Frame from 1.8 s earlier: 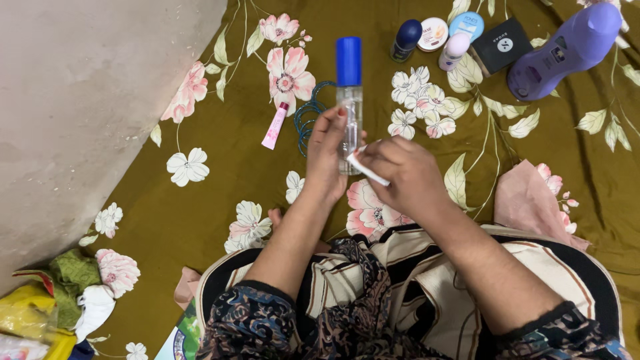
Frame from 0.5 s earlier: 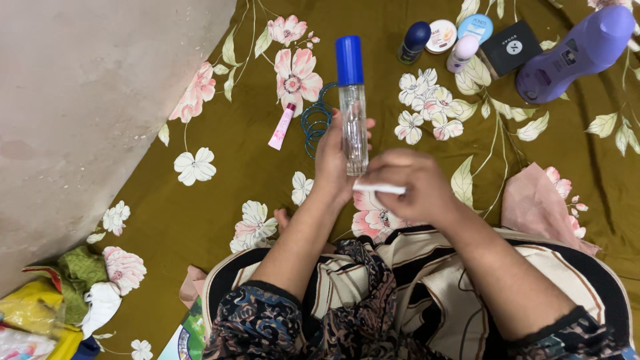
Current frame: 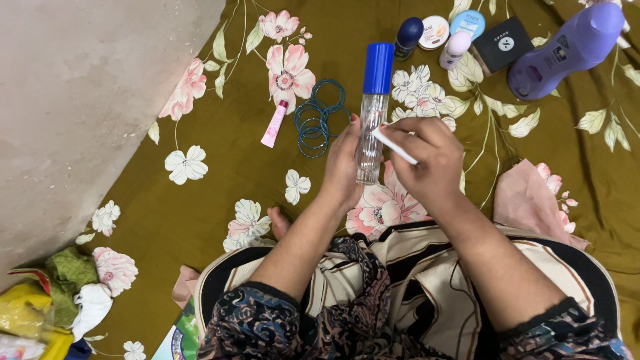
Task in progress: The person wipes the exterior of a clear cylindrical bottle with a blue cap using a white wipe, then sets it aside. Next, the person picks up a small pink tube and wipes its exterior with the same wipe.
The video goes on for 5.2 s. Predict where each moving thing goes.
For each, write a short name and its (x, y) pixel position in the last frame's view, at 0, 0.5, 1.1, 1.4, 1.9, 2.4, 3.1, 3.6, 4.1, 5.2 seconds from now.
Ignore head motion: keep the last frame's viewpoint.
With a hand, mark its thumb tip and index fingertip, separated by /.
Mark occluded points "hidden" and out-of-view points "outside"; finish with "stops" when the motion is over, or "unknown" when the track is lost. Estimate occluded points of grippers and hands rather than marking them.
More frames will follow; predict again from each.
clear cylindrical bottle with blue cap: (373, 113) (350, 103) (373, 110) (353, 105) (349, 101) (361, 107) (392, 122) (366, 107) (356, 105) (349, 101)
folded white wipe: (394, 147) (373, 170) (400, 143) (378, 163) (393, 153) (375, 164) (432, 122) (383, 160) (388, 163) (373, 182)
left hand: (353, 123)/(374, 127) (329, 113)/(355, 113) (362, 123)/(380, 123) (343, 114)/(360, 116) (334, 110)/(352, 105) (345, 116)/(363, 120) (378, 132)/(396, 133) (351, 119)/(369, 123) (339, 118)/(355, 117) (334, 113)/(353, 109)
right hand: (391, 143)/(384, 128) (370, 173)/(360, 158) (398, 139)/(389, 124) (374, 163)/(364, 149) (392, 153)/(383, 137) (373, 163)/(363, 148) (429, 121)/(423, 103) (378, 159)/(370, 142) (382, 160)/(372, 148) (370, 181)/(357, 172)

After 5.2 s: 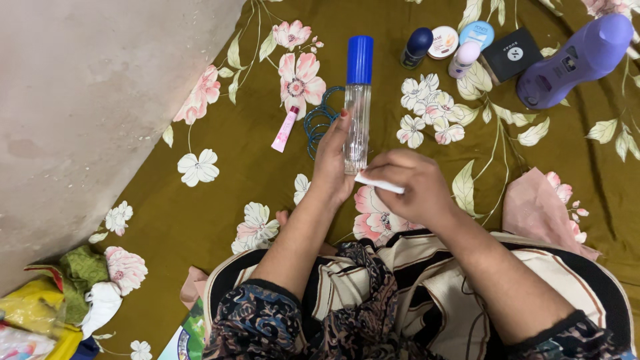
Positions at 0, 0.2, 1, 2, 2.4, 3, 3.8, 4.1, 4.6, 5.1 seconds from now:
clear cylindrical bottle with blue cap: (357, 104) (378, 114) (359, 106) (395, 122) (347, 99) (401, 129) (359, 104) (398, 124) (372, 111) (371, 110)
folded white wipe: (380, 184) (417, 148) (380, 168) (414, 139) (372, 178) (429, 131) (396, 154) (431, 127) (387, 161) (400, 150)
left hand: (343, 116)/(361, 112) (362, 123)/(381, 124) (342, 119)/(361, 119) (381, 132)/(397, 128) (333, 112)/(350, 108) (388, 140)/(400, 126) (343, 114)/(361, 107) (386, 134)/(398, 119) (359, 122)/(372, 112) (359, 118)/(377, 112)
right hand: (377, 183)/(364, 174) (415, 145)/(405, 128) (378, 168)/(371, 155) (413, 134)/(408, 122) (371, 181)/(360, 168) (428, 127)/(422, 109) (395, 153)/(384, 140) (431, 125)/(425, 105) (385, 160)/(377, 146) (398, 146)/(392, 133)

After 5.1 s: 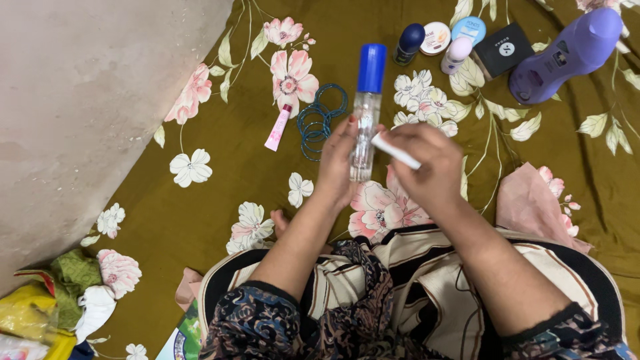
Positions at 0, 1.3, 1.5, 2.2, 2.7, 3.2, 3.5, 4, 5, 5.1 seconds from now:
clear cylindrical bottle with blue cap: (366, 112) (394, 131) (389, 129) (351, 107) (370, 114) (350, 106) (373, 116) (341, 103) (335, 107) (334, 108)
folded white wipe: (396, 152) (424, 132) (410, 140) (382, 169) (386, 158) (379, 172) (392, 150) (365, 183) (366, 182) (367, 187)
left hand: (354, 120)/(372, 114) (378, 139)/(395, 136) (373, 134)/(393, 139) (329, 119)/(354, 116) (356, 124)/(374, 124) (337, 118)/(353, 114) (354, 124)/(376, 126) (323, 112)/(347, 107) (318, 114)/(341, 115) (317, 117)/(339, 116)
right hand: (394, 147)/(387, 135) (422, 126)/(416, 112) (408, 134)/(403, 122) (380, 165)/(368, 155) (382, 152)/(376, 138) (375, 172)/(364, 159) (388, 146)/(382, 132) (364, 184)/(352, 174) (366, 181)/(350, 171) (369, 190)/(350, 182)

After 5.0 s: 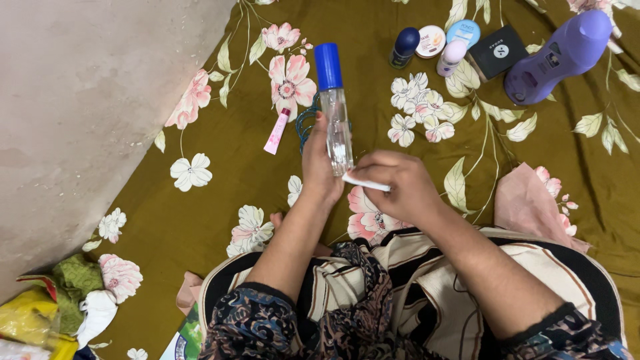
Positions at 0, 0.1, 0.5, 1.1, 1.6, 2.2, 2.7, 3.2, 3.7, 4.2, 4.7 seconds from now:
clear cylindrical bottle with blue cap: (335, 109) (334, 110) (366, 120) (349, 114) (350, 113) (341, 110) (360, 117) (350, 112) (364, 118) (353, 113) (367, 120)
folded white wipe: (366, 183) (367, 188) (399, 146) (370, 169) (393, 151) (367, 175) (396, 146) (376, 166) (392, 149) (376, 168) (407, 139)
left hand: (318, 116)/(341, 116) (317, 119)/(339, 117) (351, 126)/(371, 128) (334, 122)/(349, 120) (336, 121)/(353, 117) (330, 117)/(345, 117) (345, 123)/(365, 124) (337, 119)/(354, 118) (346, 126)/(367, 123) (334, 119)/(359, 110) (349, 127)/(372, 123)
right hand: (366, 182)/(350, 172) (369, 191)/(350, 183) (398, 144)/(390, 129) (368, 170)/(359, 155) (393, 150)/(382, 134) (364, 176)/(354, 163) (394, 144)/(385, 129) (373, 165)/(364, 153) (389, 144)/(382, 133) (373, 167)/(364, 157) (405, 134)/(394, 119)

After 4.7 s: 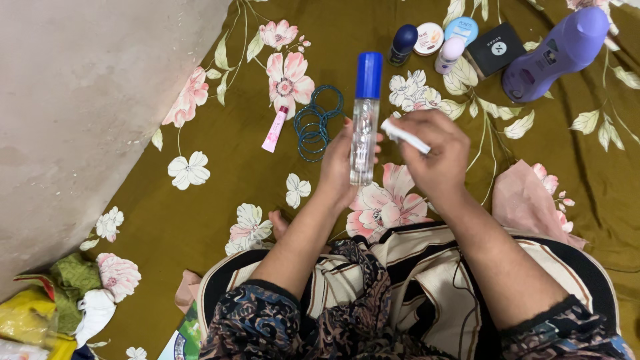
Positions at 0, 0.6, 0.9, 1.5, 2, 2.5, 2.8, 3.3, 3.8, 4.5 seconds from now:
clear cylindrical bottle with blue cap: (365, 118) (381, 127) (373, 124) (343, 111) (368, 118) (381, 123) (352, 111) (364, 116) (366, 116) (378, 122)
folded white wipe: (405, 137) (408, 137) (398, 145) (373, 170) (415, 133) (403, 141) (377, 167) (414, 132) (386, 150) (392, 132)
left hand: (347, 125)/(370, 121) (361, 130)/(385, 135) (354, 128)/(377, 130) (337, 118)/(354, 107) (355, 125)/(371, 118) (367, 130)/(385, 126) (339, 116)/(356, 115) (362, 128)/(368, 114) (356, 126)/(373, 122) (366, 129)/(385, 125)
right hand: (404, 133)/(393, 117) (400, 132)/(398, 117) (391, 143)/(386, 127) (370, 173)/(356, 159) (411, 130)/(403, 114) (395, 140)/(391, 125) (373, 168)/(362, 154) (408, 129)/(401, 115) (382, 151)/(373, 133) (396, 141)/(382, 113)

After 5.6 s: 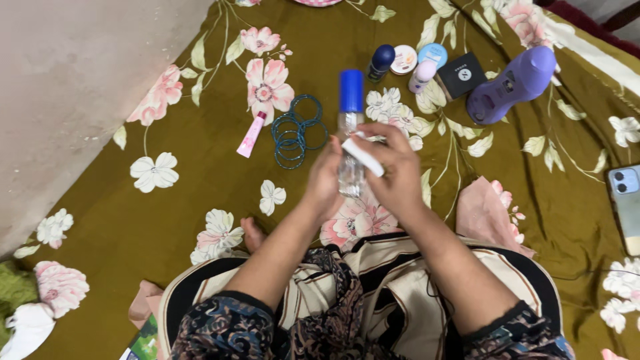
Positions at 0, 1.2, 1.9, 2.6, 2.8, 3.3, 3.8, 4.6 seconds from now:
clear cylindrical bottle with blue cap: (351, 132) (313, 124) (337, 135) (302, 126) (305, 126) (343, 140) (295, 120) (329, 132)
folded white wipe: (363, 156) (333, 168) (346, 143) (330, 187) (329, 186) (354, 134) (329, 175) (347, 160)
left hand: (334, 140)/(354, 133) (300, 128)/(317, 122) (322, 134)/(341, 134) (283, 127)/(311, 125) (286, 127)/(312, 125) (329, 140)/(348, 137) (276, 122)/(298, 110) (308, 133)/(336, 125)
right hand: (364, 154)/(348, 137) (340, 181)/(320, 158) (355, 164)/(341, 132) (339, 198)/(316, 182) (339, 194)/(316, 178) (359, 156)/(349, 130) (339, 195)/(319, 178) (353, 168)/(339, 148)

